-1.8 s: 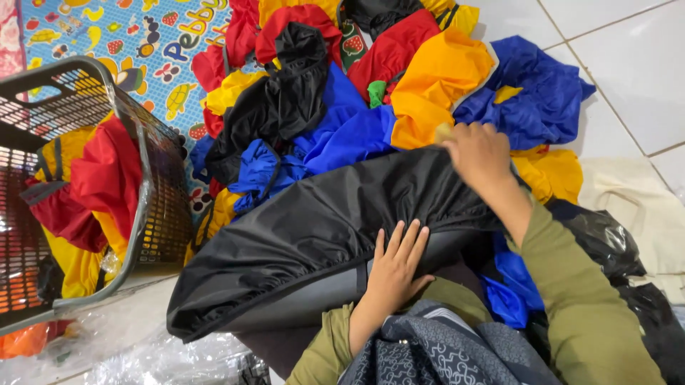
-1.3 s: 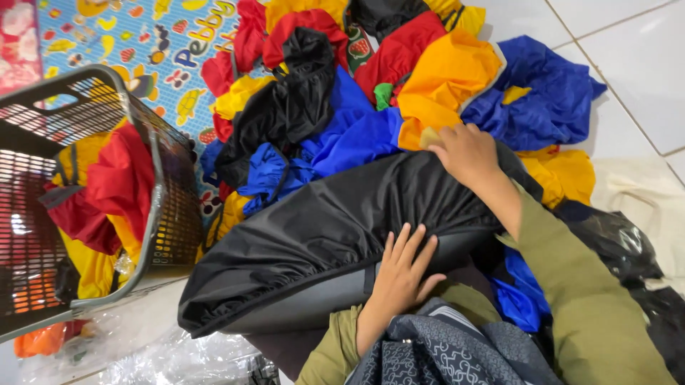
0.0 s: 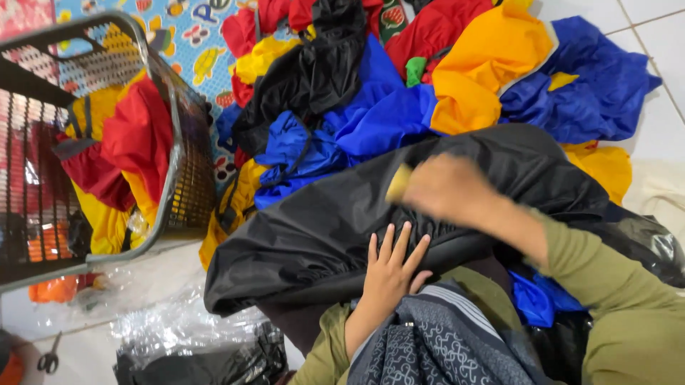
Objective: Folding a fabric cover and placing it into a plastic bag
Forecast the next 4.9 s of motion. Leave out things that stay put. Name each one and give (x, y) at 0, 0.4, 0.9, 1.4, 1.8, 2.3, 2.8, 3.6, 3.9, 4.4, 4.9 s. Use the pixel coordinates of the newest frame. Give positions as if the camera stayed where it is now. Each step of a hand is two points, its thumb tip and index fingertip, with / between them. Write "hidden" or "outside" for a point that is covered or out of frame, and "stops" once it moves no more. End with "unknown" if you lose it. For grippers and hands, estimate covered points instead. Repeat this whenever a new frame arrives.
black elastic fabric cover: (391, 209) (394, 200) (399, 188) (394, 189) (388, 203) (398, 198) (391, 185) (393, 182) (400, 183) (384, 199) (388, 193)
small yellow sponge: (399, 183) (405, 130) (334, 238) (333, 242) (343, 169) (336, 168) (315, 172) (248, 270) (263, 209) (377, 168) (314, 272)
grey padded seat form: (455, 251) (455, 251) (455, 251) (455, 251) (455, 251) (455, 251) (455, 251) (455, 251) (455, 251) (423, 252) (445, 239)
left hand: (432, 270)/(428, 237) (432, 271)/(428, 236) (349, 258)/(311, 249) (352, 263)/(325, 253) (351, 260)/(349, 256) (349, 257)/(348, 254) (326, 256)/(273, 246) (322, 252)/(257, 282) (326, 254)/(264, 270) (267, 292)/(238, 322) (207, 305)/(213, 299)
right hand: (406, 195)/(419, 195) (414, 137)/(418, 125) (343, 239)/(352, 226) (338, 239)/(351, 229) (349, 173)/(357, 163) (338, 174)/(349, 161) (320, 176)/(329, 167) (252, 277)/(261, 261) (267, 219)/(282, 207) (385, 179)/(380, 153) (320, 276)/(310, 273)

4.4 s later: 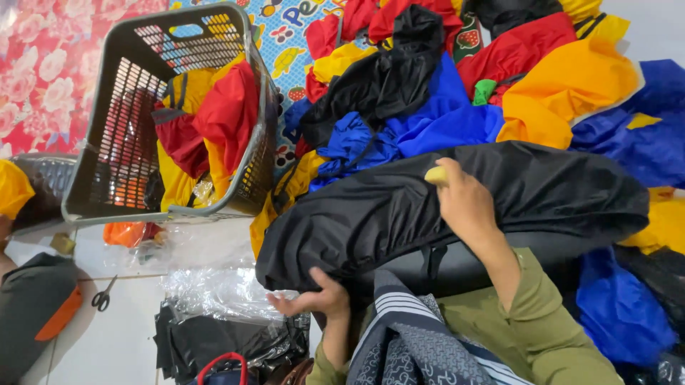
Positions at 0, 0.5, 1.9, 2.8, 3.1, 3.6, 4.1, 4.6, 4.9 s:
black elastic fabric cover: (439, 205) (442, 201) (470, 167) (440, 222) (449, 214) (429, 224) (441, 215) (435, 210) (433, 206)
small yellow sponge: (436, 175) (363, 259) outside (638, 275) outside (538, 240) (509, 242) (497, 231) (507, 217)
grey padded seat form: (471, 262) (494, 253) (458, 280) (442, 282) (431, 274) stops
left hand: (311, 272)/(282, 293) (253, 273)/(257, 270) (256, 263)/(242, 236) (316, 283)/(313, 261) (421, 272)/(416, 250) (542, 272)/(549, 252) (536, 273)/(543, 266) (490, 261)/(495, 256) (487, 259)/(497, 257)
right hand: (441, 187)/(441, 162) (368, 263)/(359, 259) (644, 215)/outside (622, 231)/(634, 228) (643, 263)/outside (534, 253)/(521, 239) (525, 252)/(503, 234) (505, 240)/(489, 222) (509, 224)/(499, 204)

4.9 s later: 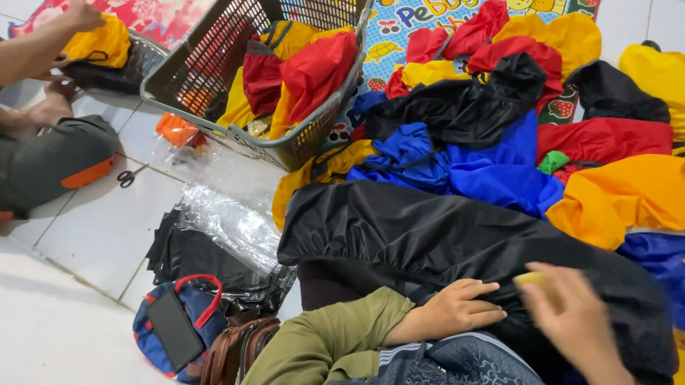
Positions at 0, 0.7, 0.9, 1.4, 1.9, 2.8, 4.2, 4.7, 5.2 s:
black elastic fabric cover: (466, 241) (466, 251) (465, 247) (468, 251) (472, 258) (476, 256) (470, 255) stops
small yellow sponge: (532, 283) (520, 245) (550, 238) (536, 223) (510, 207) (431, 230) hidden hidden hidden
left hand: (493, 312)/(504, 314) (481, 319)/(500, 317) (475, 300)/(476, 292) (468, 301)/(478, 301) (470, 300)/(476, 301) (409, 272)/(412, 272) (398, 256)/(360, 235) (396, 260)/(362, 262) (385, 276)/(357, 271)
right hand: (531, 291)/(529, 268) (515, 252)/(516, 235) (540, 236)/(560, 218) (535, 235)/(538, 207) (508, 215)/(508, 194) (429, 238)/(424, 216) (381, 191)/(387, 182) (361, 185)/(367, 179) (338, 186)/(342, 181)

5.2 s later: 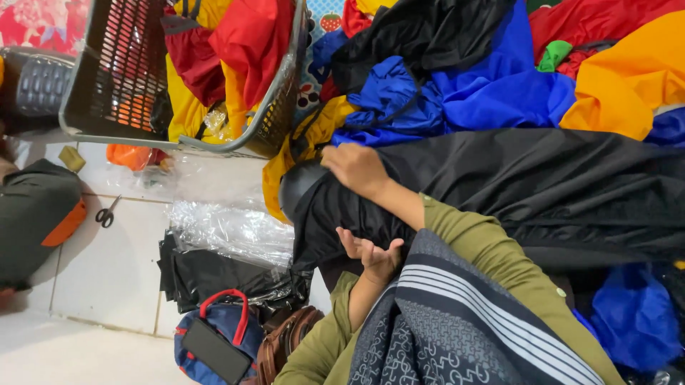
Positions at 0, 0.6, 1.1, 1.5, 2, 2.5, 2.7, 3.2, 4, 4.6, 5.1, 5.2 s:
black elastic fabric cover: (487, 187) (491, 189) (496, 186) (499, 188) (500, 186) (492, 198) (494, 184) (497, 186) (489, 203) (483, 203) (475, 200) (470, 202)
small yellow sponge: hidden hidden hidden (353, 230) (430, 213) (491, 192) (493, 205) (472, 232) (600, 155) (554, 160) (617, 163) (632, 179)
left hand: (403, 238)/(373, 244) (369, 227)/(326, 234) (372, 225)/(320, 231) (382, 233)/(322, 228) (450, 250)/(450, 245) (452, 243)/(455, 234) (442, 244)/(454, 233) (434, 244)/(445, 241) (446, 252)/(452, 244) (429, 247)/(436, 239) (464, 253)/(469, 249) (466, 252)/(472, 251)
right hand: (323, 164)/(326, 155) (333, 156)/(338, 149) (318, 159)/(330, 158) (351, 233)/(344, 222) (430, 222)/(417, 197) (491, 203)/(490, 174) (493, 215)/(485, 188) (471, 240)/(461, 214) (595, 168)/(617, 142) (551, 171)/(568, 143) (617, 175)/(636, 148) (617, 185)/(642, 155)

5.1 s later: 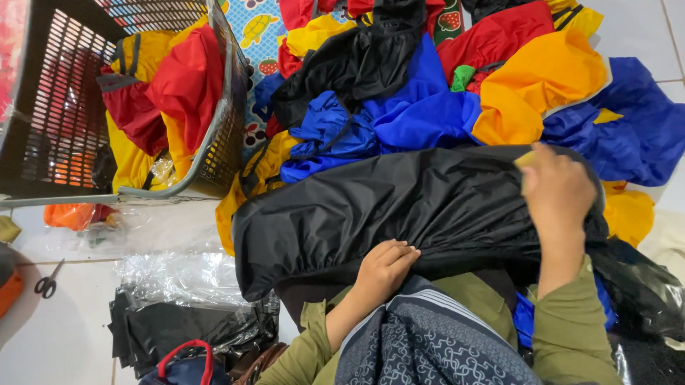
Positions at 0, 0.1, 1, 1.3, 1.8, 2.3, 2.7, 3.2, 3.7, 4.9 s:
small yellow sponge: (527, 161) (537, 173) (492, 215) (549, 209) (600, 216) (607, 213) (552, 174) (485, 171) (422, 206) (374, 179)
right hand: (529, 171)/(537, 147) (527, 180)/(539, 152) (498, 227)/(486, 221) (549, 211)/(554, 186) (598, 212)/(616, 185) (601, 210)/(625, 186) (548, 186)/(560, 160) (488, 179)/(489, 158) (425, 210)/(423, 197) (376, 184)/(375, 176)

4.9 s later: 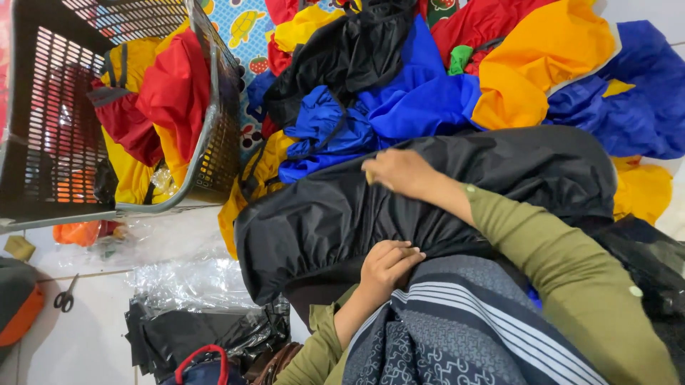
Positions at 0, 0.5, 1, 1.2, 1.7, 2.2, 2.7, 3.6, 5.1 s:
black elastic fabric cover: (423, 203) (418, 195) (413, 201) (410, 198) (413, 195) (415, 200) (411, 205) (411, 200) (455, 190)
small yellow sponge: (370, 175) (341, 215) (381, 132) (302, 231) (301, 190) (316, 169) (473, 208) (472, 206) (363, 237)
grey padded seat form: (460, 249) (460, 249) (460, 249) (460, 249) (460, 249) (460, 249) (418, 269) (432, 264) (276, 234)
left hand: (418, 258)/(425, 255) (412, 258)/(420, 254) (378, 262)/(364, 245) (375, 264)/(365, 246) (374, 262)/(365, 247) (376, 263)/(365, 248) (265, 263)/(242, 287) (213, 292)/(203, 295) (401, 264)/(388, 225)
right hand: (373, 180)/(371, 171) (345, 218)/(338, 207) (373, 132)/(373, 112) (302, 237)/(304, 225) (298, 198)/(293, 179) (314, 178)/(312, 161) (463, 207)/(466, 184) (463, 204)/(470, 182) (361, 244)/(360, 231)

